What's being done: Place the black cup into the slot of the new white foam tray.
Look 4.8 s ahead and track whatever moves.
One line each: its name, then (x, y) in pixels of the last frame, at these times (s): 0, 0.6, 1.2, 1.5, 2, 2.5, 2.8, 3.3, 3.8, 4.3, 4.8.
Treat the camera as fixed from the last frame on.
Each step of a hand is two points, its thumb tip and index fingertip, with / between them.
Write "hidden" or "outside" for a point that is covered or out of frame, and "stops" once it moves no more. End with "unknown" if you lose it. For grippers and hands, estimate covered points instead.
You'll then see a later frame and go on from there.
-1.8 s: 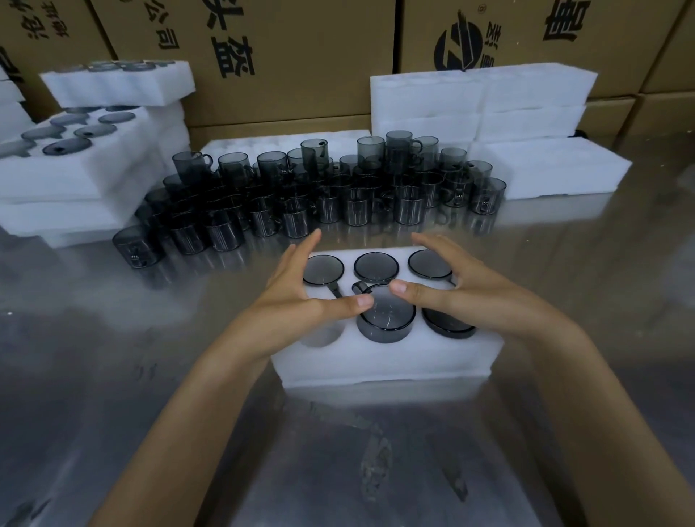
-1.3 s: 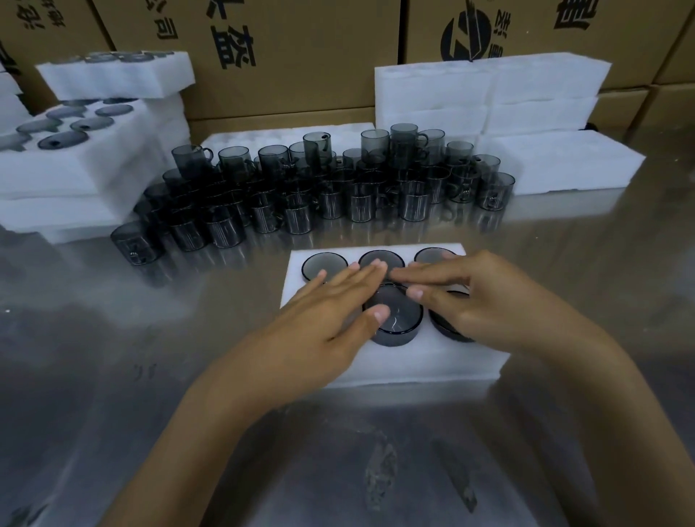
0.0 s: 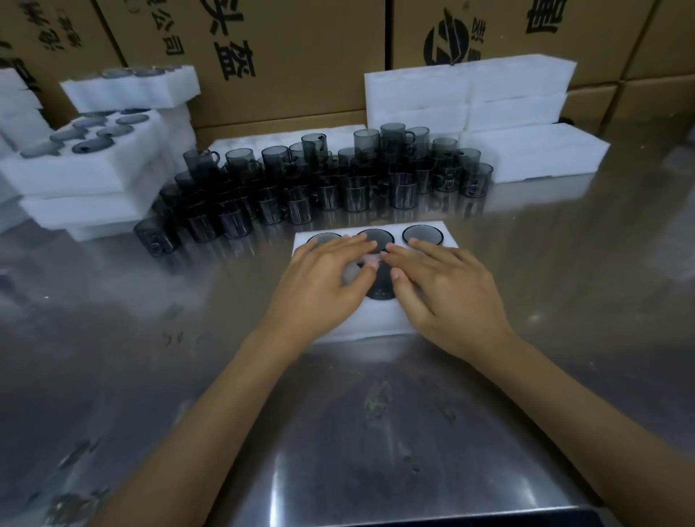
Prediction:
smoky black glass cup: (379, 278) (377, 260) stops
smoky black glass cup: (277, 161) (277, 156) (277, 159) (273, 138) (336, 186) (348, 195) (349, 192) (321, 245) (323, 254) (323, 264) (324, 269)
left hand: (371, 259)/(377, 239) (290, 169)/(291, 161) (271, 162)/(274, 157) (264, 148)/(269, 142) (320, 196)/(326, 187) (317, 217)/(325, 189) (352, 217)/(329, 179) (323, 258)/(315, 225) (306, 244)/(317, 235) (317, 254)/(300, 205) (316, 271)/(321, 229)
right hand: (400, 272)/(388, 257) (349, 207)/(349, 218) (349, 211)/(364, 237) (353, 213)/(357, 226) (352, 199)/(332, 202) (325, 219)/(350, 176) (334, 224)/(360, 162) (317, 264)/(323, 223) (331, 267)/(326, 214) (330, 301)/(325, 240) (327, 306)/(330, 256)

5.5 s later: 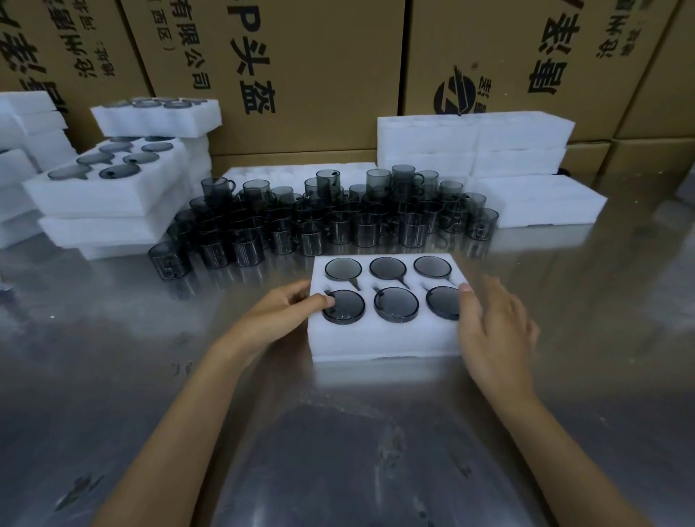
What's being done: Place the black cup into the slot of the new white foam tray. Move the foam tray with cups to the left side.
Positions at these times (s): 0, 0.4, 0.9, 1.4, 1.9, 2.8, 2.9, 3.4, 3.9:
white foam tray: (391, 308) (395, 306) (371, 259) (107, 97) (101, 150) (115, 142) stops
smoky black glass cup: (396, 304) (397, 303) (368, 258) (51, 86) (64, 126) (69, 121) stops
smoky black glass cup: (343, 306) (344, 305) (309, 267) hidden hidden hidden hidden hidden hidden
left hand: (336, 302)/(342, 290) (345, 304)/(346, 280) (308, 270)/(310, 248) (116, 87)/(75, 135) (150, 140)/(64, 162) (202, 181)/(130, 150) (254, 200)/(204, 152) (429, 274)/(433, 267) (420, 259)/(428, 259)
right hand: (466, 288)/(467, 288) (461, 300)/(458, 324) (483, 270)/(450, 259) (409, 260)/(396, 284) (409, 259)/(395, 286) (408, 263)/(390, 290) (407, 265)/(390, 291) (489, 249)/(491, 238) (511, 232)/(517, 198)

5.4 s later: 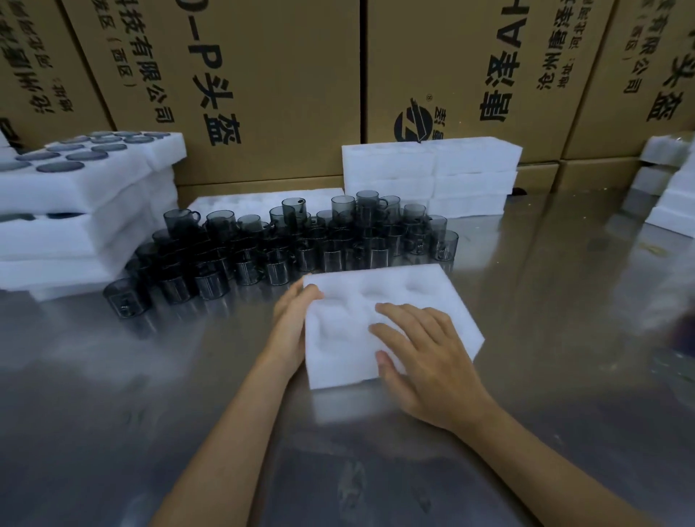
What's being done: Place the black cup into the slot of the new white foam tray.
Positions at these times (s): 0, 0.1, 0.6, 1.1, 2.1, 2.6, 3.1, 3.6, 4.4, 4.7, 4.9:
white foam tray: (386, 324) (367, 328) (375, 339) (380, 345) stops
smoky black glass cup: (377, 253) (377, 253) (376, 253) (378, 248) (319, 295) (321, 302) (321, 309) (327, 310) stops
smoky black glass cup: (333, 256) (333, 256) (333, 256) (333, 256) (333, 256) (333, 256) (333, 256) (335, 259) (345, 256) (370, 289) (368, 293)
left hand: (324, 297)/(326, 289) (302, 302)/(299, 307) (310, 302)/(313, 301) (313, 293)/(317, 292) (316, 320)/(315, 275) (314, 292)/(317, 278) (316, 318)/(314, 288) (307, 298)/(310, 286) (336, 277)/(318, 228) (363, 295)/(356, 261) (357, 299)/(353, 268)
right hand: (381, 347)/(375, 326) (399, 331)/(393, 314) (380, 254)/(380, 249) (372, 256)/(385, 257) (336, 292)/(329, 276) (336, 298)/(329, 278) (331, 311)/(327, 289) (337, 268)/(336, 247) (340, 284)/(350, 229) (366, 307)/(369, 266) (364, 307)/(369, 270)

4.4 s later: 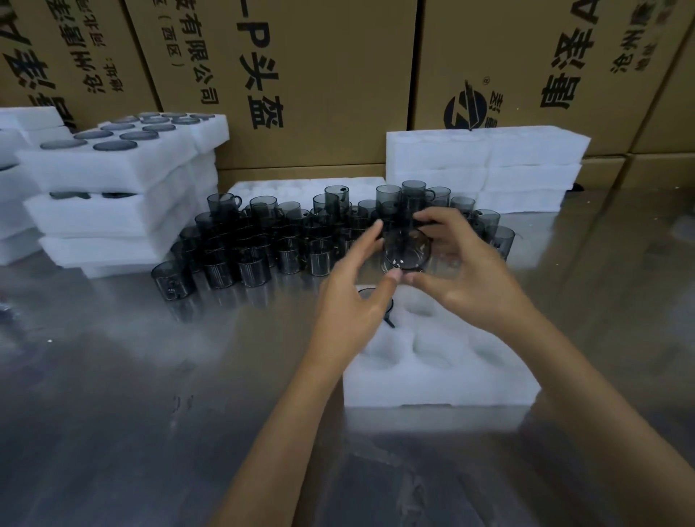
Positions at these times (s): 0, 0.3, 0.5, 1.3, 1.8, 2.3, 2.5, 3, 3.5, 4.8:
smoky black glass cup: (405, 250) (429, 286) (425, 291) (413, 307) (387, 312) stops
smoky black glass cup: (320, 256) (320, 256) (320, 256) (320, 256) (320, 256) (344, 252) (378, 242) (434, 283) (446, 296) (439, 315)
left hand: (396, 272)/(380, 218) (424, 293)/(416, 256) (415, 297)/(410, 263) (402, 314)/(403, 286) (366, 302)/(366, 290) (360, 291)/(367, 285) (335, 270)/(337, 242) (437, 304)/(421, 248) (450, 312)/(426, 268) (299, 278)/(309, 260)
right hand: (399, 280)/(415, 220) (426, 307)/(430, 262) (423, 306)/(426, 266) (434, 303)/(424, 289) (345, 260)/(331, 242) (335, 270)/(359, 260) (370, 267)/(387, 238) (456, 294)/(433, 253) (460, 289)/(443, 263) (452, 299)/(446, 287)

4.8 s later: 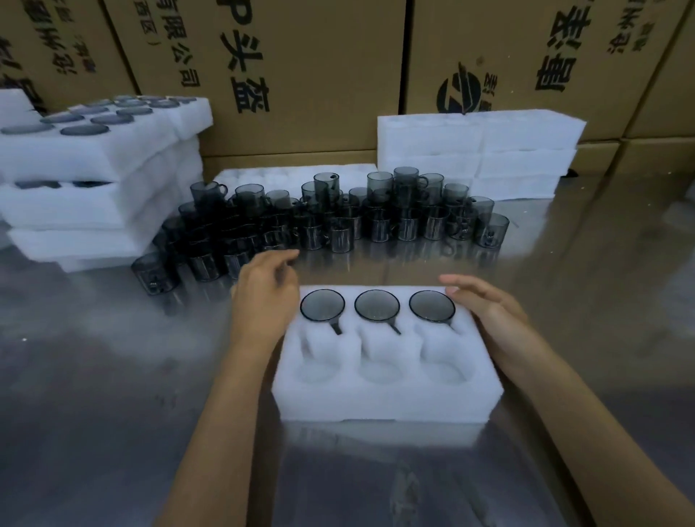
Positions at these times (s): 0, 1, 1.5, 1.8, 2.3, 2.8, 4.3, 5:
smoky black glass cup: (278, 241) (287, 253) (303, 306) (308, 344) (310, 356) (314, 358) (328, 362) (328, 362)
smoky black glass cup: (240, 259) (240, 259) (240, 259) (240, 259) (240, 259) (240, 259) (254, 265) (372, 259)
left hand: (287, 270)/(297, 251) (260, 267)/(267, 266) (278, 287)/(294, 277) (304, 303)/(312, 301) (304, 326)/(311, 293) (302, 340)/(308, 299) (262, 277)/(255, 270) (373, 290)/(354, 197)
right hand: (444, 290)/(438, 278) (441, 275)/(441, 265) (311, 326)/(308, 277) (310, 374)/(320, 322) (324, 334)/(327, 329) (324, 333)/(326, 295) (345, 288)/(329, 306) (396, 258)/(390, 231)

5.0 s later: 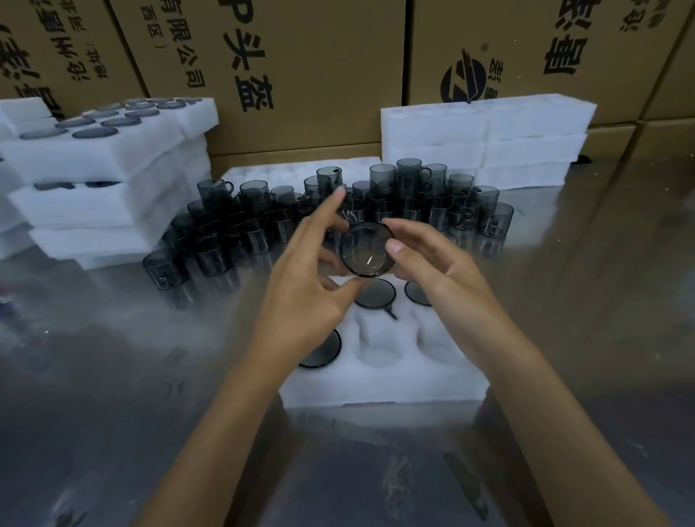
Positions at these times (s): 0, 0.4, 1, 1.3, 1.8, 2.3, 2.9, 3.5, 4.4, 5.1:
smoky black glass cup: (367, 249) (378, 287) (383, 333) (381, 336) (381, 343) stops
smoky black glass cup: (213, 256) (213, 256) (213, 256) (213, 256) (213, 256) (213, 256) (248, 252) (412, 262) (443, 324) (442, 338)
left hand: (368, 278)/(344, 187) (393, 320)/(373, 258) (387, 369)/(375, 306) (370, 331)/(379, 307) (370, 353)/(367, 278) (230, 284)/(197, 251) (268, 271)/(240, 245) (430, 292)/(398, 207) (478, 362)/(439, 305) (459, 364)/(434, 326)
right hand: (388, 246)/(383, 220) (395, 268)/(391, 275) (384, 305)/(389, 312) (388, 306)/(389, 278) (380, 327)/(388, 276) (451, 266)/(435, 266) (450, 266)/(434, 266) (429, 253)/(418, 236) (451, 294)/(440, 302) (447, 321)/(441, 266)

